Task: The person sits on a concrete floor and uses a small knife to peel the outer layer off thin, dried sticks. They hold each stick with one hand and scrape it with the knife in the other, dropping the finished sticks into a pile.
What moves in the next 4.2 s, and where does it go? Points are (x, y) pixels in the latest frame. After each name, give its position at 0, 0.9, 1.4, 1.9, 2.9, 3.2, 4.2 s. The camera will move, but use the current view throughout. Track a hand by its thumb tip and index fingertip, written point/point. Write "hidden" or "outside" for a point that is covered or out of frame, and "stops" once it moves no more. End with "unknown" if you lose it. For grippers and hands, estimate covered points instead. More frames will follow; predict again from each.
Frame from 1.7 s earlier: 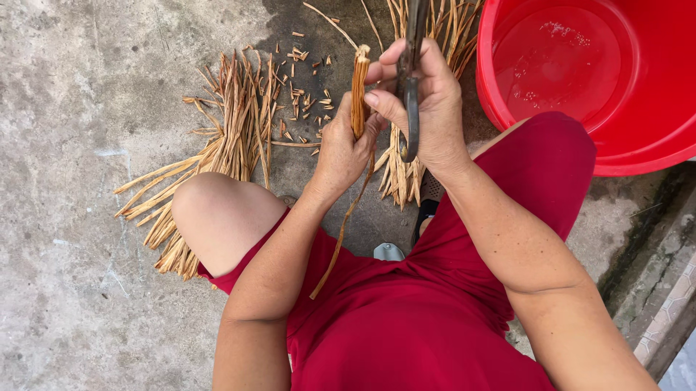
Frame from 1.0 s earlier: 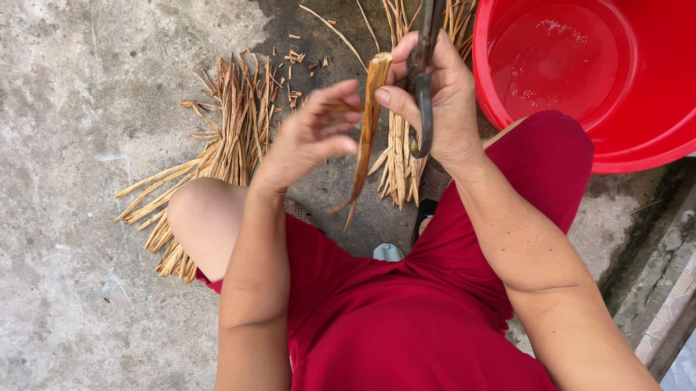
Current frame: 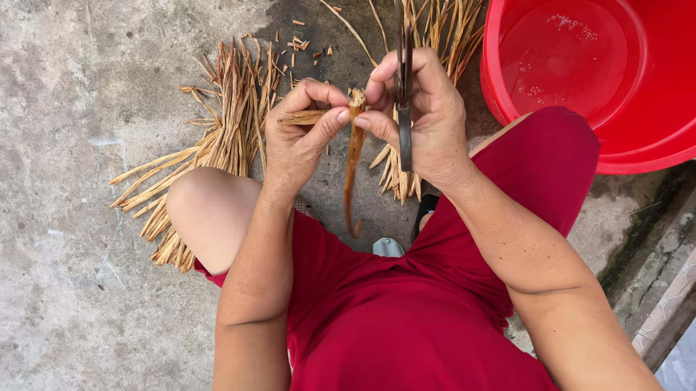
dark metal scissors: (403, 87) (406, 82) (360, 96) (347, 101) (356, 86) (400, 59) (423, 54)
pair of dried brown stalks: (355, 136) (357, 131) (332, 120) (332, 123) (335, 133) (349, 133) (380, 170)
left hand: (347, 112)/(344, 103) (346, 116)/(348, 107) (301, 85)/(300, 85) (299, 85)/(300, 88) (310, 89)/(311, 88) (343, 103)/(344, 96) (401, 48)/(395, 18)
right hand: (353, 118)/(382, 82) (362, 111)/(380, 77) (336, 150)/(359, 80) (324, 155)/(350, 95) (333, 125)/(353, 101) (364, 93)/(378, 56) (404, 86)/(433, 29)

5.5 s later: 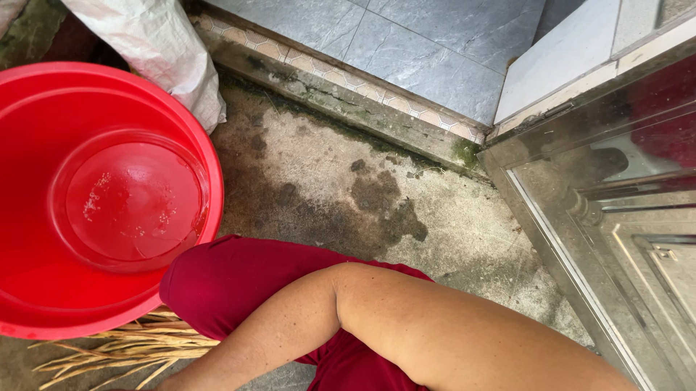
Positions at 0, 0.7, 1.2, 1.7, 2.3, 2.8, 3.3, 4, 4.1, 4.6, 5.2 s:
dark metal scissors: hidden outside outside (104, 352) outside outside outside outside outside outside outside
left hand: (183, 352)/(166, 353) (209, 318)/(196, 319) (224, 332)/(205, 341) outside outside outside outside outside outside outside outside

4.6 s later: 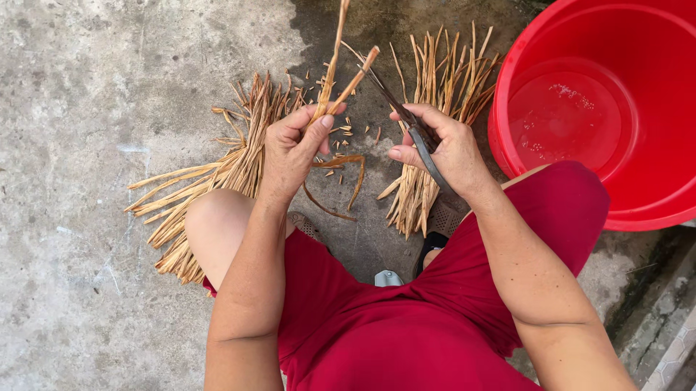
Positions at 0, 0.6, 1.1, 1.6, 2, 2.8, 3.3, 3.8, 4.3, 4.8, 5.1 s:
dark metal scissors: (411, 122) (414, 122) (422, 111) (390, 136) (393, 132) (359, 216) (353, 230) (432, 108) (448, 104) (411, 124) (393, 133)
pair of dried brown stalks: (321, 117) (319, 123) (334, 147) (310, 116) (385, 94) (310, 143) (287, 141) (355, 175) (370, 178) stops
left hand: (330, 118)/(341, 106) (327, 128)/(336, 115) (341, 156)/(346, 142) (315, 120)/(331, 117) (321, 104)/(326, 98) (252, 58)/(265, 47) (225, 45)/(228, 34) (356, 116)/(354, 106) (382, 129)/(377, 115) (364, 124)/(364, 115) (360, 120)/(354, 111)
right hand: (390, 155)/(397, 113) (396, 153)/(406, 138) (401, 144)/(410, 121) (362, 168)/(373, 134) (364, 133)/(374, 116) (361, 228)/(348, 209) (374, 240)/(351, 227) (394, 135)/(418, 107) (405, 125)/(432, 97) (378, 160)/(400, 105) (369, 175)/(389, 119)

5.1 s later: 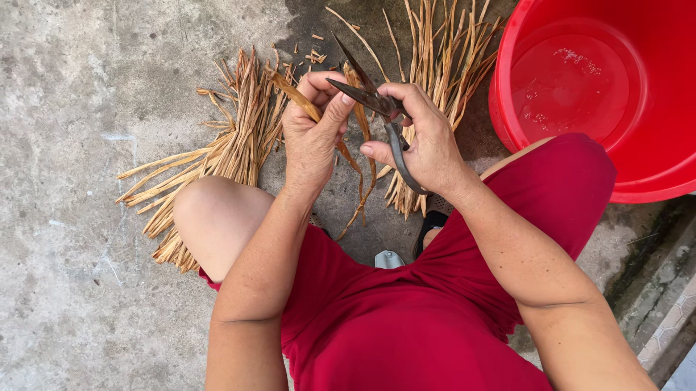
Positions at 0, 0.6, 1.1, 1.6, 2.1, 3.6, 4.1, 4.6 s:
dark metal scissors: (386, 108) (379, 111) (390, 109) (398, 103) (437, 84) (377, 115) (490, 99) (603, 112)
pair of dried brown stalks: (360, 157) (364, 158) (363, 162) (365, 129) (379, 155) (354, 139) (336, 105) (445, 122)
left hand: (349, 94)/(343, 85) (347, 92)/(345, 89) (362, 101)/(357, 98) (389, 117)/(381, 108) (358, 105)/(366, 92) (336, 91)/(335, 94) (305, 43)/(298, 47) (457, 175)/(455, 170)
right hand: (362, 153)/(381, 91) (351, 149)/(373, 103) (362, 135)/(381, 108) (369, 123)/(386, 88) (396, 107)/(412, 74) (354, 146)/(368, 122) (472, 63)/(470, 72) (666, 63)/(639, 89)

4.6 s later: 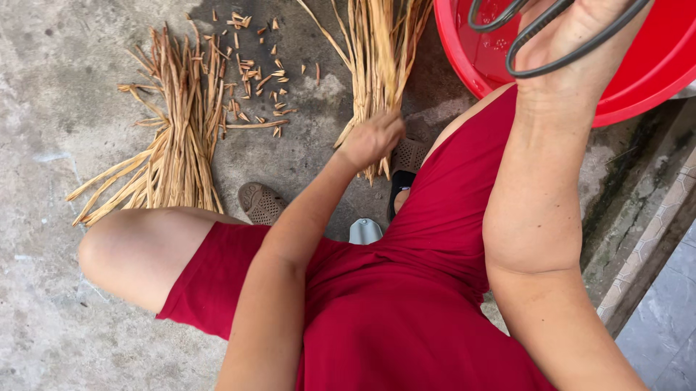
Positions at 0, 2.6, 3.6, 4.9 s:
dark metal scissors: (544, 27) (427, 64) (332, 58) (285, 77)
pair of dried brown stalks: hidden (160, 116) (195, 102) (161, 89)
left hand: (407, 128)/(405, 123) (171, 113)/(173, 123) (198, 114)/(211, 103) (153, 70)/(176, 51)
right hand: outside (426, 7)/(414, 31) (310, 96)/(321, 68) (263, 131)/(268, 74)

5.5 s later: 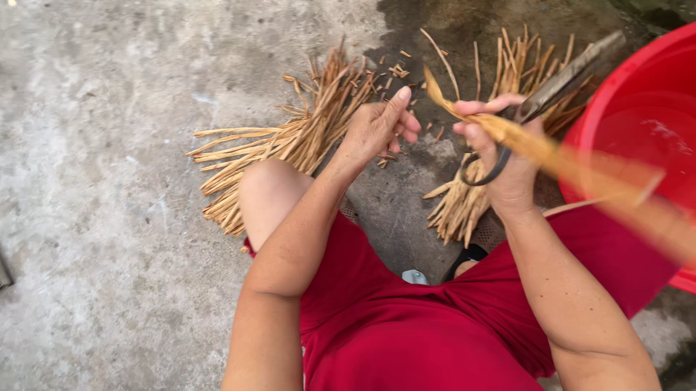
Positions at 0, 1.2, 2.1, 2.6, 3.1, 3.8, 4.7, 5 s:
dark metal scissors: (524, 113) (530, 122) (521, 126) (462, 134) (459, 139) (477, 125) (537, 119) (514, 126)
pair of dried brown stalks: (511, 136) (416, 208) (439, 227) (436, 227) (438, 231) (429, 227) (434, 186) (435, 203)
left hand: (402, 90)/(414, 121) (438, 129)/(445, 118) (456, 142)/(453, 136) (431, 119)/(429, 120) (430, 117)/(426, 121) (433, 118)/(432, 121) (421, 100)/(435, 98) (448, 130)/(454, 120)
right hand: (470, 123)/(491, 108) (480, 138)/(511, 119) (470, 145)/(504, 116) (420, 169)/(462, 121) (422, 167)/(455, 135) (441, 147)/(458, 125) (484, 128)/(520, 105) (464, 139)/(503, 110)

